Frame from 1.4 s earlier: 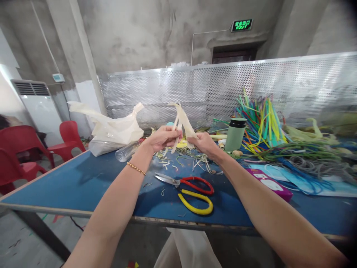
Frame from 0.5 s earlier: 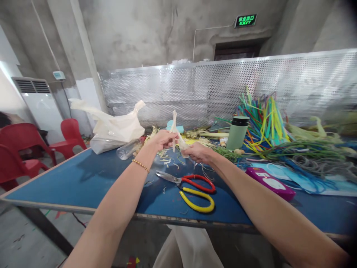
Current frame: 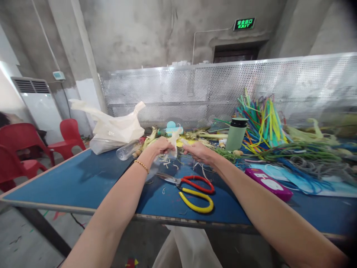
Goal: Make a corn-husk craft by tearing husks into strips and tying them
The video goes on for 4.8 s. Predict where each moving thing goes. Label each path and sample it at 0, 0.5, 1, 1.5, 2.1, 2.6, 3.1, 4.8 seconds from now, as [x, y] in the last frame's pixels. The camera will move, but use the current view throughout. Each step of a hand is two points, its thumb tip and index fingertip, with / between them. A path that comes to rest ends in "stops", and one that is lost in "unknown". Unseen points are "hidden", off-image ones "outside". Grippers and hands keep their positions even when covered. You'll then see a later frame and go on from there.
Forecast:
pale corn husk strips: [175, 141] [177, 136] [183, 142] [181, 147] [184, 145] [185, 145] [186, 137] [186, 148]
left hand: [174, 150]/[173, 151] [179, 138]/[177, 141] [187, 149]/[179, 151] [184, 150]/[183, 153] [187, 153]/[187, 156] [190, 153]/[187, 157] [185, 144]/[182, 147] [191, 139]/[195, 144]
right hand: [181, 146]/[185, 154] [181, 141]/[182, 149] [182, 156]/[189, 162] [187, 149]/[191, 153] [186, 155]/[191, 159] [191, 149]/[196, 154] [204, 124]/[206, 126] [180, 148]/[184, 151]

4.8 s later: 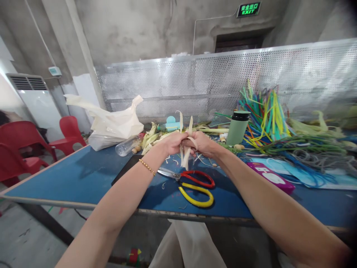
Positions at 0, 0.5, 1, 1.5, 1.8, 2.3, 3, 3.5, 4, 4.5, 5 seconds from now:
pale corn husk strips: [186, 143] [198, 132] [196, 131] [192, 129] [175, 135] [182, 139] [189, 141] [185, 143] [181, 143] stops
left hand: [191, 134]/[195, 138] [196, 136]/[202, 142] [195, 141]/[199, 144] [185, 139]/[182, 144] [172, 143]/[171, 147] [177, 143]/[178, 148] [192, 127]/[194, 131] [194, 133]/[193, 138] [191, 128]/[192, 135] [193, 130]/[194, 137] [191, 131]/[191, 134]
right hand: [179, 143]/[184, 146] [191, 126]/[194, 131] [190, 126]/[194, 130] [194, 122]/[197, 123] [214, 110]/[215, 113] [184, 146]/[183, 151] [184, 130]/[186, 141] [191, 126]/[192, 128] [192, 126]/[193, 129] [192, 126]/[194, 129] [193, 128]/[195, 131]

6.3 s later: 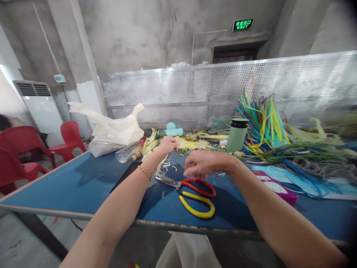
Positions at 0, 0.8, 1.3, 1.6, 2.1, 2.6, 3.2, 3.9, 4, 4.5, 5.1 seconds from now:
pale corn husk strips: [166, 153] [166, 151] [169, 150] [169, 151] [171, 153] [171, 153] [167, 146] [169, 148] [169, 148] [168, 148] [177, 149]
scissors with red and yellow handles: [189, 192] [197, 187] [208, 155] [202, 156] [202, 157] [202, 157] [202, 158] [202, 158] [202, 158] [199, 173] [200, 176]
left hand: [179, 145]/[177, 149] [174, 139]/[173, 145] [179, 142]/[176, 148] [179, 143]/[177, 149] [184, 142]/[186, 145] [186, 143]/[186, 147] [173, 133]/[175, 136] [175, 135]/[178, 138] [176, 135]/[178, 138] [176, 131]/[175, 135] [187, 134]/[183, 140]
right hand: [186, 172]/[192, 176] [200, 190]/[192, 186] [195, 158]/[202, 154] [189, 156]/[196, 157] [189, 156]/[197, 157] [189, 156]/[198, 160] [190, 157]/[198, 156] [189, 158]/[198, 158] [189, 158]/[198, 159] [196, 174]/[195, 167] [185, 137]/[190, 143]

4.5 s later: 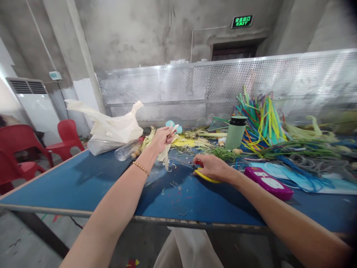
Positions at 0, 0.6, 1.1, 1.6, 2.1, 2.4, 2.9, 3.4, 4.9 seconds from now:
pale corn husk strips: [168, 145] [177, 146] [179, 152] [180, 155] [177, 154] [176, 155] [183, 149] [189, 142] [190, 136]
left hand: [176, 129]/[174, 132] [187, 131]/[183, 138] [190, 136]/[190, 141] [193, 137]/[192, 145] [191, 143]/[191, 146] [191, 145]/[191, 147] [190, 141]/[194, 148] [191, 143]/[191, 150] [184, 145]/[180, 150]
right hand: [196, 170]/[194, 165] [185, 135]/[190, 140] [188, 133]/[192, 137] [189, 134]/[191, 138] [189, 134]/[192, 137] [190, 135]/[191, 137] [197, 130]/[200, 133] [199, 129]/[203, 133] [208, 123]/[214, 128]

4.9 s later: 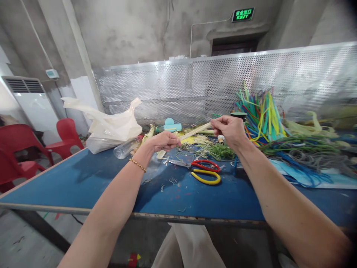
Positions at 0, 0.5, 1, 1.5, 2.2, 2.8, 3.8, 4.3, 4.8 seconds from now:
pale corn husk strips: [190, 133] [192, 133] [191, 130] [191, 136] [192, 136] [193, 132] [182, 128] [174, 133] [165, 139]
left hand: [183, 142]/[180, 147] [181, 142]/[181, 146] [180, 135]/[180, 140] [184, 146]/[183, 150] [183, 147]/[186, 149] [183, 138]/[186, 141] [175, 135]/[175, 138] [171, 132]/[170, 136] [163, 128]/[164, 130]
right hand: [208, 119]/[213, 124] [210, 120]/[215, 125] [210, 120]/[215, 124] [208, 120]/[214, 124] [207, 119]/[213, 125] [212, 118]/[217, 123] [200, 114]/[203, 117] [186, 131]/[190, 134] [180, 153]/[176, 154]

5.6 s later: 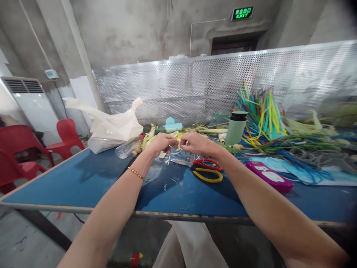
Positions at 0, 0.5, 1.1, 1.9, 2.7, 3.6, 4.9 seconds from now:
pale corn husk strips: [173, 142] [176, 142] [177, 141] [183, 135] [173, 140] [171, 143] [167, 145]
left hand: [178, 142]/[178, 145] [179, 143]/[176, 148] [177, 144]/[176, 150] [189, 151]/[186, 152] [183, 135]/[180, 137] [180, 137]/[176, 140] [175, 137]/[172, 137]
right hand: [183, 146]/[183, 149] [180, 147]/[180, 149] [180, 146]/[179, 146] [186, 128]/[190, 130] [178, 131]/[182, 133] [178, 133]/[180, 135] [182, 144]/[181, 146]

